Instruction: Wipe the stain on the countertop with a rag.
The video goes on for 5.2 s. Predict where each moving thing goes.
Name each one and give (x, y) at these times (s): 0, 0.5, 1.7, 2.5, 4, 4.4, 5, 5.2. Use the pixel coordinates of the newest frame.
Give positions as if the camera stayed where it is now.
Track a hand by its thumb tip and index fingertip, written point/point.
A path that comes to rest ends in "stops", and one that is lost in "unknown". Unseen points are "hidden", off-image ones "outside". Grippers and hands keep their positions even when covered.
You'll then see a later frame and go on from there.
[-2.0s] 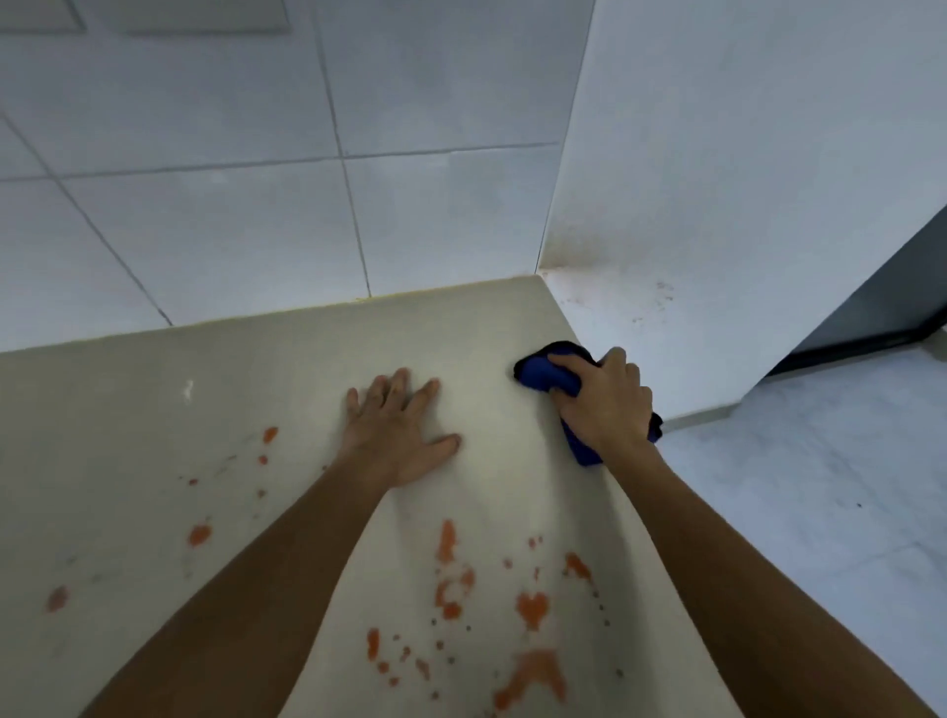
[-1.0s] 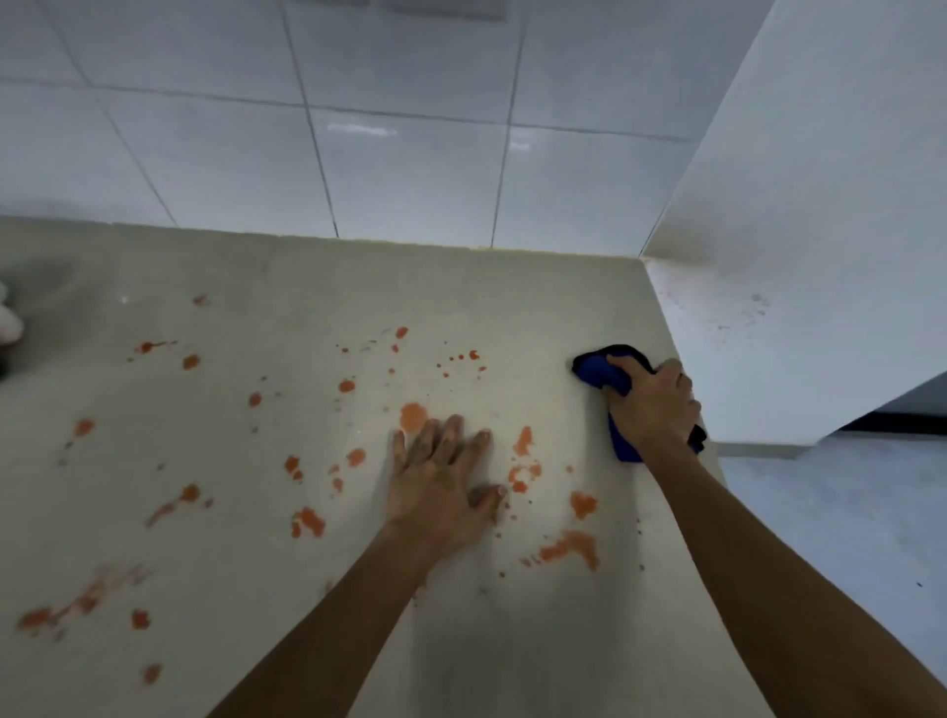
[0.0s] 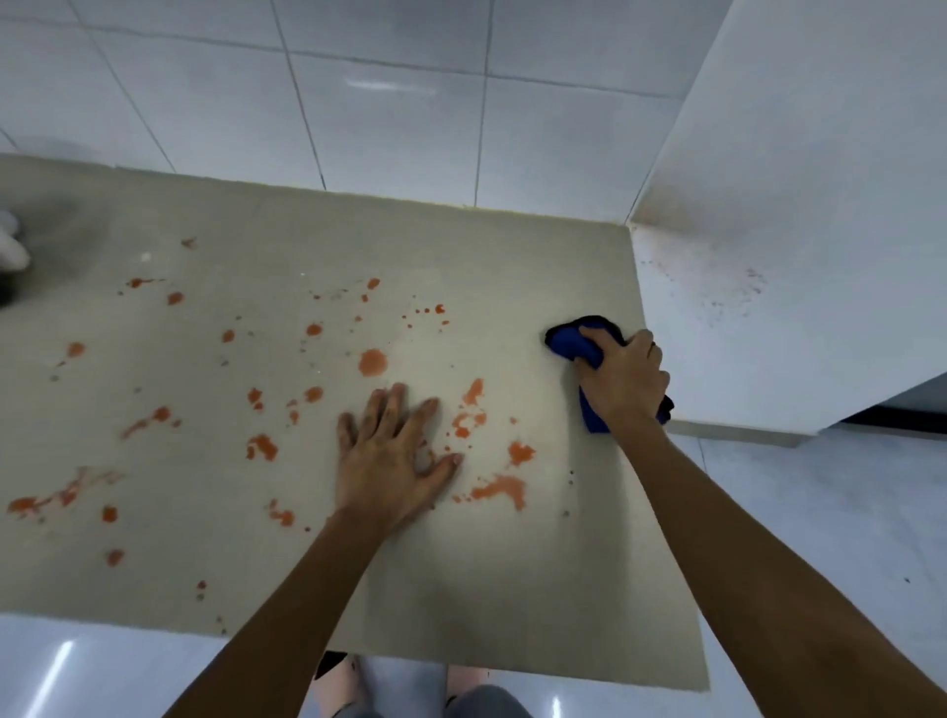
blue rag with black trim: (596, 366) (606, 428) (598, 447) (517, 403) (501, 431) (451, 504) (394, 522) (526, 534)
left hand: (457, 451)/(431, 393) (452, 456)/(429, 392) (432, 467)/(418, 401) (433, 464)/(416, 398) (231, 481)/(236, 426) stops
right hand: (581, 357)/(591, 328) (589, 417)/(604, 382) (584, 432)/(606, 400) (501, 396)/(510, 359) (486, 417)/(508, 386) (434, 498)/(438, 449) (374, 525)/(385, 473) (507, 519)/(541, 482)

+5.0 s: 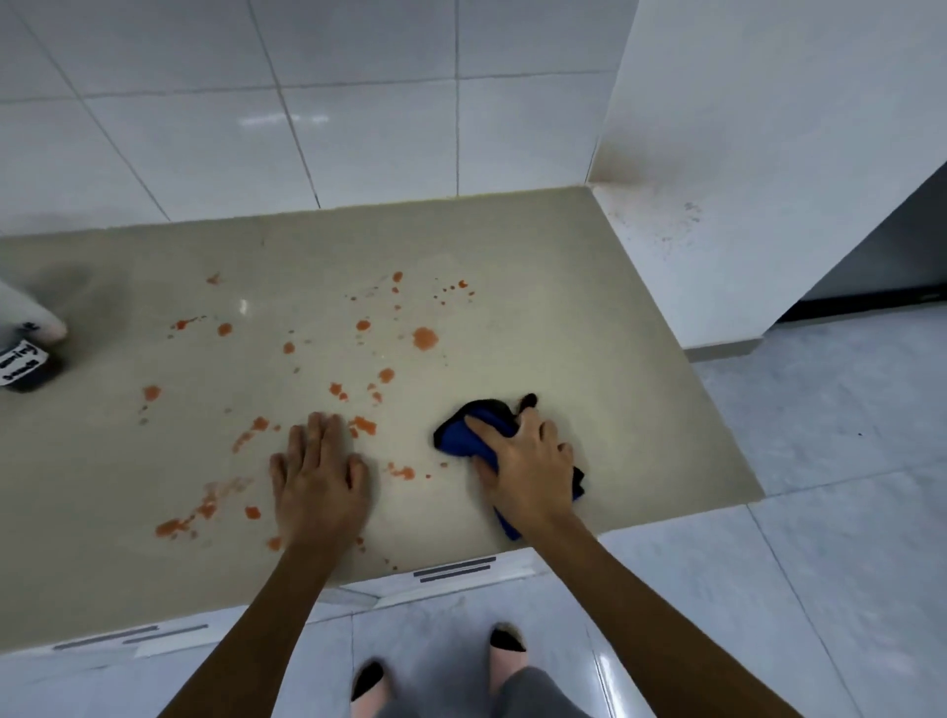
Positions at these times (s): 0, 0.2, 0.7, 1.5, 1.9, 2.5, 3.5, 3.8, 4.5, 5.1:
blue rag with black trim: (496, 452) (599, 432) (465, 472) (444, 471) (390, 476) (312, 471) (302, 510) (228, 475) (251, 414) (255, 381)
left hand: (355, 455)/(328, 417) (352, 461)/(327, 424) (345, 457)/(325, 419) (157, 502)/(169, 459) (159, 502)/(172, 451) (120, 514)/(136, 462) (99, 519)/(108, 468) (87, 518)/(98, 467) (74, 525)/(95, 468) (70, 518)/(82, 461)
right hand: (481, 459)/(475, 416) (582, 425)/(598, 390) (444, 475)/(453, 433) (427, 472)/(437, 429) (370, 481)/(380, 438) (293, 468)/(303, 423) (279, 537)/(262, 500) (185, 502)/(195, 470) (219, 442)/(217, 415) (226, 399)/(220, 371)

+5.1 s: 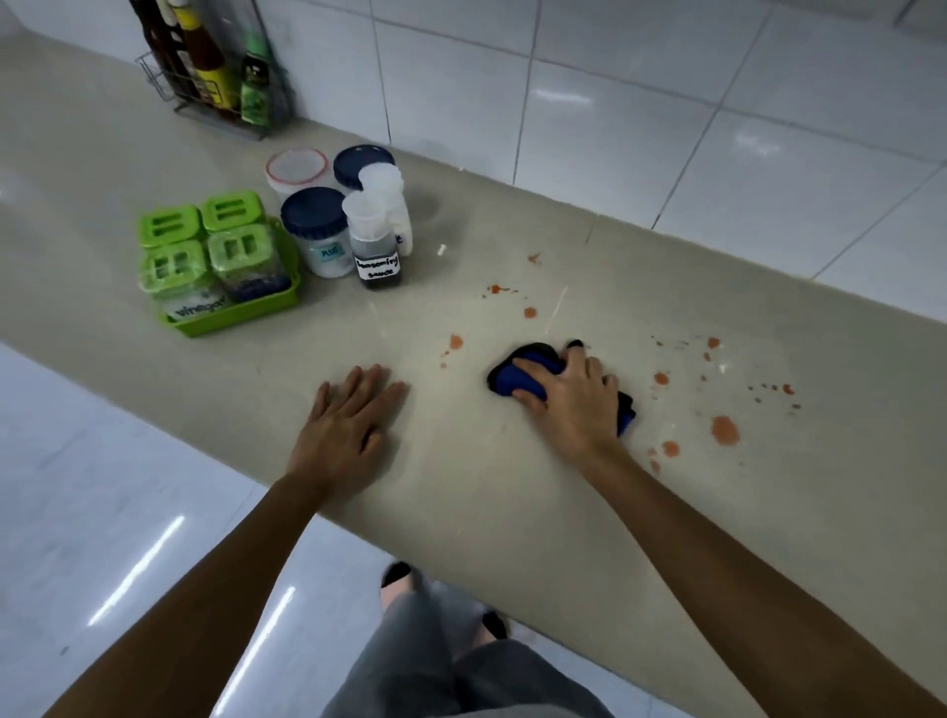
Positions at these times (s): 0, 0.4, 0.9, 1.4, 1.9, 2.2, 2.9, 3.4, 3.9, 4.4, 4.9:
blue rag with black trim: (549, 385) (488, 386) (475, 363) (499, 368) (560, 338) (523, 290) (562, 246) (620, 372) (670, 332) (735, 424) (831, 484)
left hand: (379, 426)/(397, 377) (391, 366)/(401, 329) (391, 355)/(402, 316) (394, 357)/(402, 320) (447, 321)/(443, 285) (452, 325)/(442, 284) (484, 297)/(474, 265) (541, 351)/(536, 315) (552, 364)/(549, 323) (562, 365)/(559, 322) (637, 359)/(643, 321)
right hand: (520, 388)/(523, 357) (458, 398)/(464, 366) (446, 369)/(455, 339) (470, 376)/(485, 349) (531, 333)/(551, 309) (497, 289)/(508, 266) (540, 242)/(552, 220) (596, 368)/(608, 350) (643, 325)/(662, 304) (706, 407)/(729, 383) (809, 456)/(840, 439)

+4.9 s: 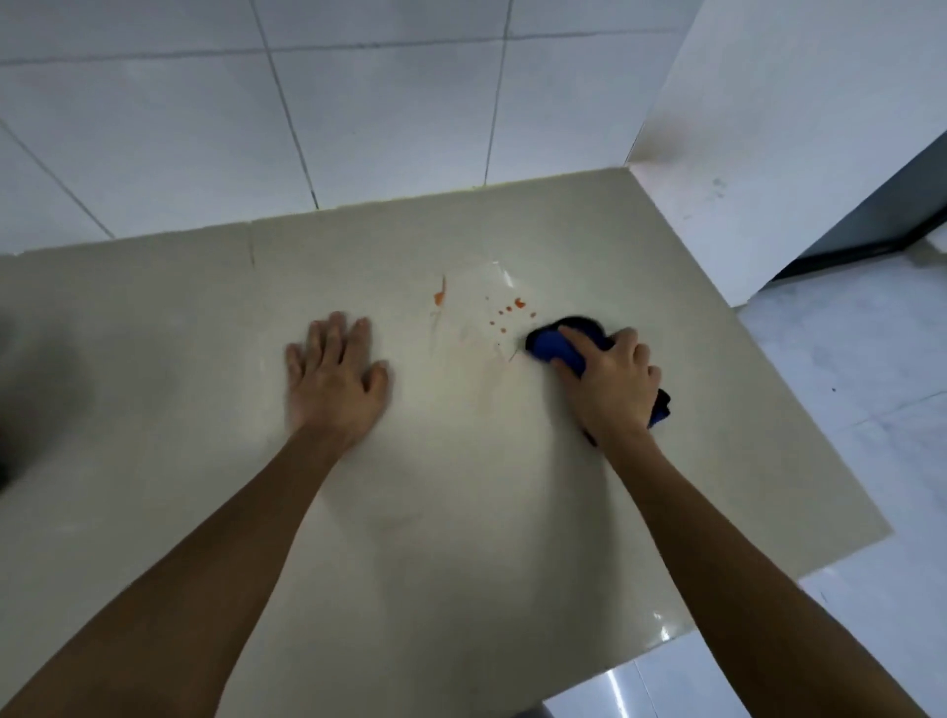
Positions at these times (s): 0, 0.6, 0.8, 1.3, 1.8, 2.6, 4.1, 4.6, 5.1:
blue rag with black trim: (587, 366) (587, 325) (541, 307) (559, 279) (510, 299) (512, 395) (483, 531) (460, 583) (824, 520)
left hand: (378, 362)/(361, 318) (379, 362)/(358, 319) (379, 361)/(359, 320) (352, 338)/(337, 300) (350, 337)/(336, 300) (342, 371)/(329, 328) (239, 557)/(236, 489) (300, 609)/(293, 539) (419, 622)/(398, 547)
right hand: (561, 354)/(573, 323) (561, 313)/(574, 285) (518, 296)/(533, 272) (537, 268)/(553, 245) (486, 295)/(488, 260) (490, 412)/(473, 377) (450, 530)/(453, 480) (420, 598)/(432, 547) (790, 501)/(814, 465)

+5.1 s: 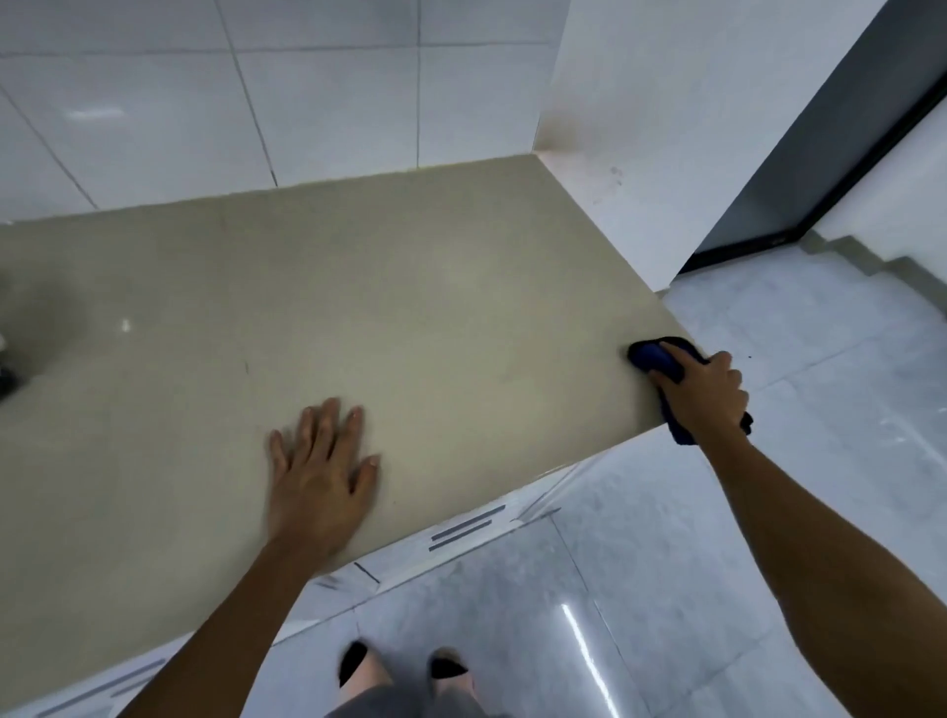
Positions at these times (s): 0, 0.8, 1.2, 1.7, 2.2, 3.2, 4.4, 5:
blue rag with black trim: (681, 380) (555, 408) (301, 525) (278, 530) (312, 484) (173, 367) (155, 225) (286, 258)
left hand: (370, 460)/(353, 420) (185, 519)/(160, 470) (147, 559)/(145, 506) (4, 610)/(10, 538) (10, 604)/(18, 541) (111, 461)/(39, 444) (163, 352)/(119, 324) (157, 358)/(128, 337)
right hand: (655, 369)/(672, 343) (528, 391)/(539, 361) (287, 568)/(285, 516) (271, 510)/(283, 461) (308, 454)/(333, 411) (180, 397)/(148, 368) (149, 241)/(142, 215) (279, 270)/(279, 243)

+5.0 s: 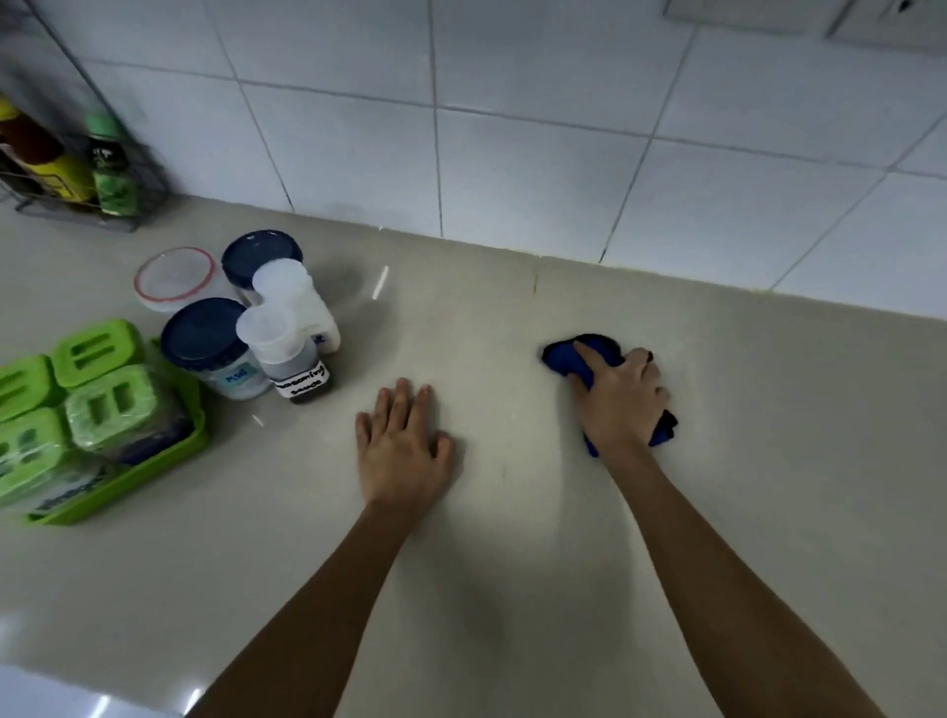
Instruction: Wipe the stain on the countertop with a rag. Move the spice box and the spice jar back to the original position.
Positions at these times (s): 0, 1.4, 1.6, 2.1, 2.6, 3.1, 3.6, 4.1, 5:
blue rag with black trim: (601, 382) (685, 679) outside outside outside outside hidden hidden hidden
green spice box with four lidded containers: (86, 422) (86, 422) (86, 422) (86, 422) (86, 422) (86, 422) (93, 421) (61, 411) (439, 209)
left hand: (442, 434)/(423, 386) (531, 549)/(524, 490) (626, 616)/(611, 545) (666, 674)/(637, 567) (638, 659)/(606, 558) (287, 560)/(258, 503) outside outside (389, 168)/(371, 130)
right hand: (576, 373)/(587, 341) (641, 651)/(654, 594) outside/(683, 667) outside/(787, 716) (730, 715)/(808, 630) (397, 564)/(431, 477) (130, 432)/(191, 418) (66, 395)/(137, 399) (481, 198)/(499, 233)

